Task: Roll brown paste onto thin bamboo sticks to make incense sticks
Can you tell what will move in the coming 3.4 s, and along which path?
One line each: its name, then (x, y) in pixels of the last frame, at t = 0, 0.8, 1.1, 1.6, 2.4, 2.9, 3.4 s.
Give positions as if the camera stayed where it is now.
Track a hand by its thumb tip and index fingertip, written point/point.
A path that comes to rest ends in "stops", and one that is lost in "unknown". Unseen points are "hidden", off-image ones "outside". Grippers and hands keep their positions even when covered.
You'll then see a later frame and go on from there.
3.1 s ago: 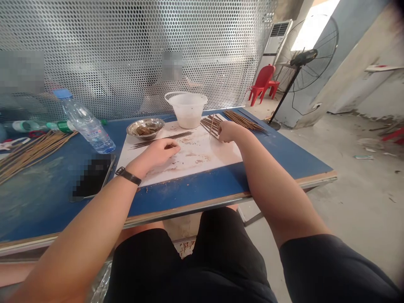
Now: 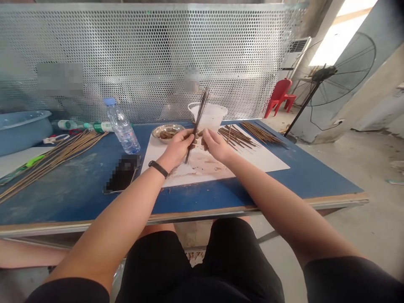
bundle of thin bamboo sticks: (196, 127) (195, 131) (197, 133) (193, 137) stops
left hand: (197, 134)/(199, 134) (191, 138)/(190, 128) (193, 140)/(192, 131) (193, 139)/(194, 144) stops
right hand: (202, 130)/(200, 140) (192, 134)/(196, 137) (195, 136)/(198, 135) stops

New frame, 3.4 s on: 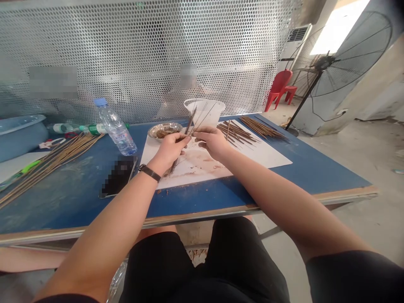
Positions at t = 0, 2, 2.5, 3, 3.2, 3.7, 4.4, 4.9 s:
bundle of thin bamboo sticks: (187, 133) hidden (184, 137) (187, 141) (188, 140) stops
right hand: (191, 135)/(196, 133) (196, 144)/(193, 146) (195, 146)/(197, 151) (188, 134)/(193, 138) (189, 134)/(193, 138) (193, 134)/(198, 137) (188, 133)/(196, 139) (188, 132)/(199, 139)

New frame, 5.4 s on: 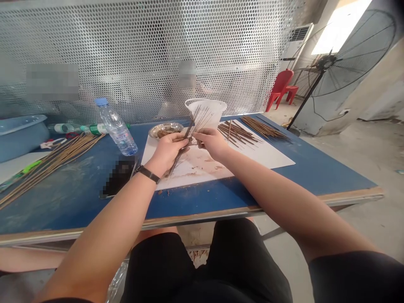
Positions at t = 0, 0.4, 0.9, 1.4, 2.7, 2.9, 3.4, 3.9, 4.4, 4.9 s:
bundle of thin bamboo sticks: (187, 136) (189, 136) (187, 136) (187, 135) (173, 122) (183, 134) (186, 138) stops
left hand: (192, 140)/(189, 136) (195, 140)/(189, 137) (192, 140)/(186, 135) (194, 140)/(186, 135) (178, 127)/(176, 126) (188, 136)/(185, 132) (194, 139)/(188, 137) stops
right hand: (189, 133)/(198, 139) (190, 134)/(198, 140) (186, 134)/(196, 139) (186, 136)/(193, 135) (195, 146)/(196, 147) (192, 148)/(194, 149) (186, 135)/(191, 139) (188, 137)/(193, 139) stops

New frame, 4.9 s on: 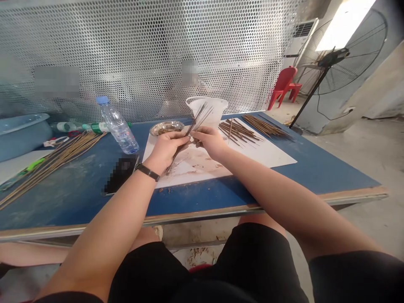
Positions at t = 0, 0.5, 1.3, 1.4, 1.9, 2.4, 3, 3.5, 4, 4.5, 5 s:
bundle of thin bamboo sticks: (188, 134) (186, 133) (152, 118) (148, 114) (192, 134) (190, 131) (189, 132) (189, 132) (189, 133) (188, 133) (174, 124)
left hand: (194, 138)/(187, 135) (193, 137)/(185, 134) (160, 115)/(155, 118) (158, 114)/(154, 118) (196, 136)/(189, 136) (194, 136)/(189, 135) (193, 136)/(188, 136) (192, 136)/(189, 136) (193, 136)/(189, 137) (193, 135)/(188, 137) (177, 125)/(176, 128)
right hand: (188, 133)/(197, 138) (188, 132)/(196, 138) (204, 129)/(198, 133) (200, 139)/(195, 142) (195, 131)/(197, 134) (188, 129)/(195, 136) (191, 131)/(194, 134) (188, 130)/(194, 137) (188, 130)/(196, 137) (187, 132)/(195, 138) (218, 104)/(214, 106)

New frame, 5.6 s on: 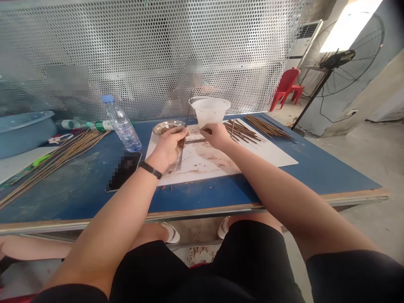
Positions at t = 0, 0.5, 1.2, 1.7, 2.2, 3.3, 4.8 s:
bundle of thin bamboo sticks: (186, 129) (191, 139) stops
left hand: (191, 128)/(186, 131) (197, 137)/(192, 137) (199, 138)/(192, 138) (203, 141)/(196, 145) (145, 109)/(156, 125) (189, 150)/(185, 149) (179, 140)/(179, 142)
right hand: (201, 132)/(200, 136) (191, 128)/(197, 137) (189, 131)/(195, 137) (190, 133)/(191, 139) (198, 132)/(195, 133) (205, 139)/(201, 140) (205, 139)/(200, 141)

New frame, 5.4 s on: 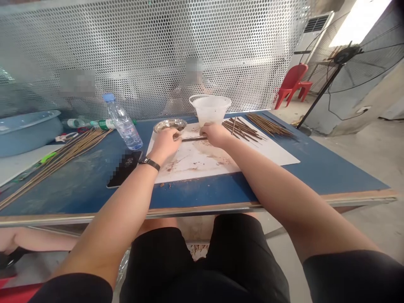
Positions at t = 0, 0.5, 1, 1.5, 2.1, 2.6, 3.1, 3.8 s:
lump of brown paste: (169, 127) (169, 127) (169, 127) (169, 127) (165, 129) (172, 118) (179, 128) (185, 129)
single thin bamboo stick: hidden hidden hidden (196, 153) (191, 155) (186, 157) stops
left hand: (181, 137)/(182, 138) (187, 144)/(191, 145) (186, 147)/(184, 150) (195, 154)/(194, 157) (190, 153)/(193, 153) (171, 116)/(174, 121) (179, 122)/(184, 125) (182, 123)/(183, 123)
right hand: (205, 134)/(200, 137) (199, 144)/(196, 144) (202, 144)/(201, 147) (192, 133)/(194, 138) (170, 135)/(169, 131) (175, 121)/(172, 117) (181, 130)/(182, 128) (182, 129)/(186, 128)

